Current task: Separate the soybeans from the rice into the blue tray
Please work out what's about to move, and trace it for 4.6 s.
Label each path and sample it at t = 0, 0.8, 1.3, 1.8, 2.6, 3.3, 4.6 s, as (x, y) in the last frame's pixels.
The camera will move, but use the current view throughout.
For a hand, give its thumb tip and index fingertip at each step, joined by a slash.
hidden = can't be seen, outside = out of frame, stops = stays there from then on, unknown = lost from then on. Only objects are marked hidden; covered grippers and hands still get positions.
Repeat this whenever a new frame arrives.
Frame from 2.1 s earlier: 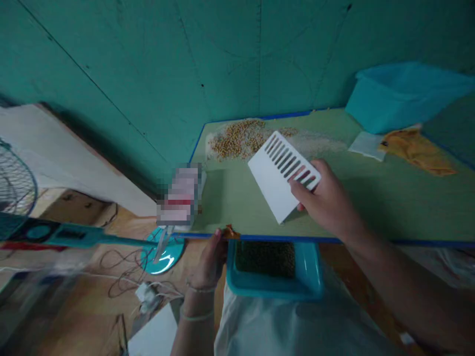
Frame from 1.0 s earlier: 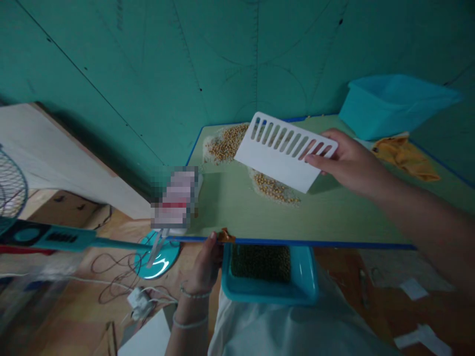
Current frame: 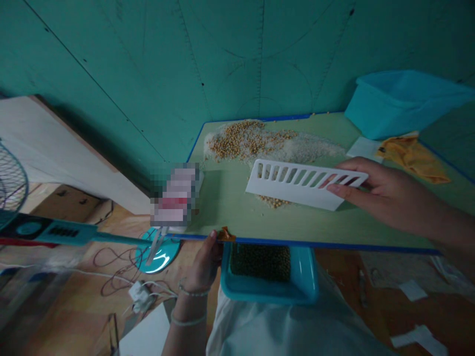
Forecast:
white slotted plastic scraper: (303, 184) (304, 203) (300, 219) (301, 235) (315, 187) (303, 225) (302, 179)
soybean and rice mixture: (263, 152) (264, 155) (263, 159) (261, 161) (261, 160) (260, 163) (261, 156)
left hand: (218, 230)/(232, 230) (218, 231)/(234, 240) (219, 230)/(235, 234) unknown
right hand: (326, 185)/(327, 183) (327, 206)/(325, 206) (326, 221)/(322, 222) (330, 234)/(324, 235) (336, 194)/(337, 190) (333, 229)/(325, 228) (324, 183)/(321, 178)

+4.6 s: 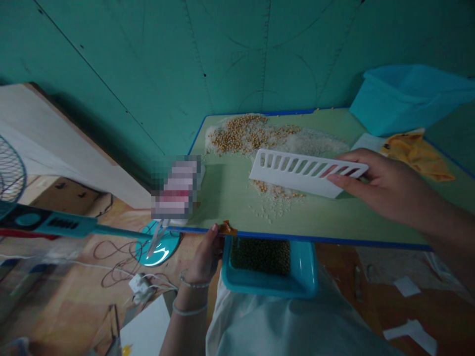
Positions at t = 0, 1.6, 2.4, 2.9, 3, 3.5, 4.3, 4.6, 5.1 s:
white slotted plastic scraper: (306, 173) (304, 216) (309, 223) (339, 177) (337, 181) (332, 186) (331, 203) (328, 210) (324, 220)
left hand: (220, 223)/(235, 228) (220, 225)/(233, 231) (220, 225)/(232, 230) (220, 224)/(231, 231) (220, 224)/(232, 231) (221, 223)/(236, 229) (218, 223)/(228, 220) (219, 223)/(230, 220) (221, 225)/(232, 224)
right hand: (329, 178)/(325, 173) (335, 219)/(325, 219) (343, 226)/(333, 225) (358, 181)/(368, 181) (357, 183)/(367, 183) (352, 188)/(357, 185) (349, 205)/(348, 206) (351, 213)/(346, 213) (355, 224)/(341, 224)

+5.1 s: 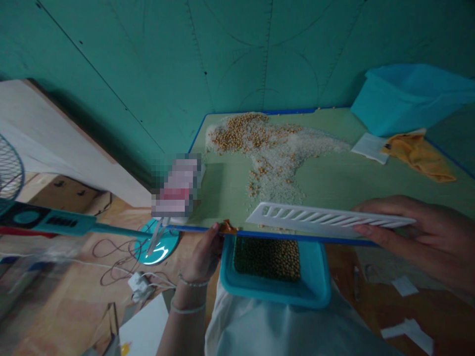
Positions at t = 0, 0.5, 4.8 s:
white slotted plastic scraper: (325, 220) (320, 227) (381, 194)
right hand: (357, 224)/(343, 223) (354, 229)/(337, 232) (415, 196)/(403, 191)

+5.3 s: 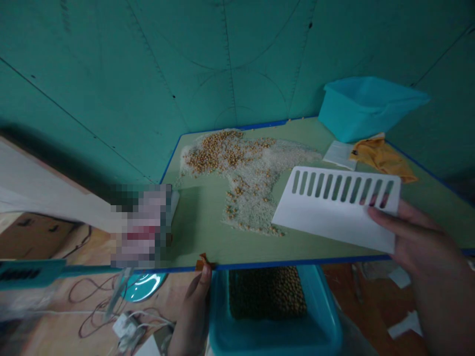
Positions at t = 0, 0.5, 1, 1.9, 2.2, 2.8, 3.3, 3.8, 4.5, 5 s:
white slotted plastic scraper: (339, 207) (337, 212) (335, 218) (356, 208) (350, 214) (346, 225) (343, 218) (337, 198) (305, 205) (284, 213)
left hand: (209, 263)/(213, 253) (209, 262)/(201, 251) (210, 262)/(207, 248) (210, 261)/(207, 248) (209, 261)/(213, 252) (212, 260)/(213, 255) (212, 262)/(219, 259) (212, 261)/(216, 249) (211, 260)/(221, 259) (213, 261)/(223, 259)
right hand: (361, 208)/(360, 197) (361, 215)/(359, 207) (358, 218)/(354, 211) (364, 215)/(375, 193) (365, 218)/(370, 199) (364, 225)/(370, 208) (368, 218)/(365, 205) (357, 204)/(360, 187) (325, 208)/(327, 194) (307, 214)/(307, 206)

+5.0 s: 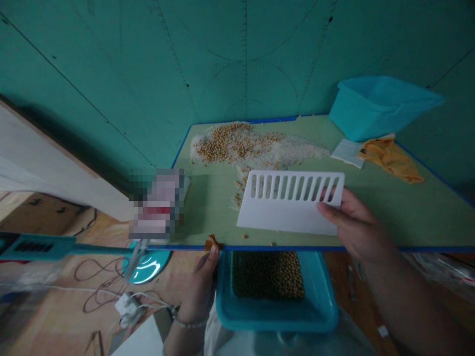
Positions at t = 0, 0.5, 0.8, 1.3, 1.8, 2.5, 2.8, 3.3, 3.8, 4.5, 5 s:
white slotted plastic scraper: (292, 201) (316, 196) (309, 204) (307, 191) (311, 159) (265, 167) (268, 170) (270, 184) (271, 192) (272, 199) (271, 206)
soybean and rice mixture: (251, 155) (249, 157) (249, 156) (248, 156) (245, 157) (233, 139) (236, 140) (244, 146) (247, 147) stops
right hand: (315, 202)/(315, 195) (338, 198)/(341, 188) (331, 210)/(330, 196) (326, 195)/(329, 189) (326, 170)/(334, 156) (283, 168)/(289, 160) (287, 171)/(291, 161) (289, 182)/(290, 173) (292, 190)/(284, 177) (293, 196)/(288, 187) (293, 202)/(287, 191)

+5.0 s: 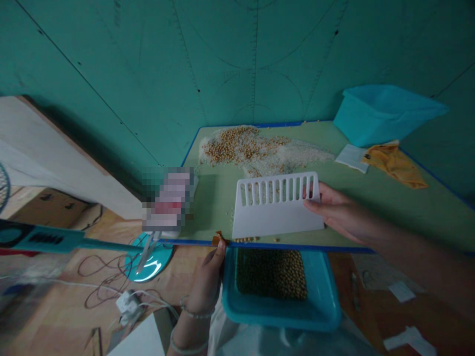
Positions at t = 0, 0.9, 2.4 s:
white slotted plastic scraper: (278, 206) (273, 206) (297, 196)
right hand: (299, 202)/(293, 192) (293, 202)/(289, 193) (322, 204)/(315, 193)

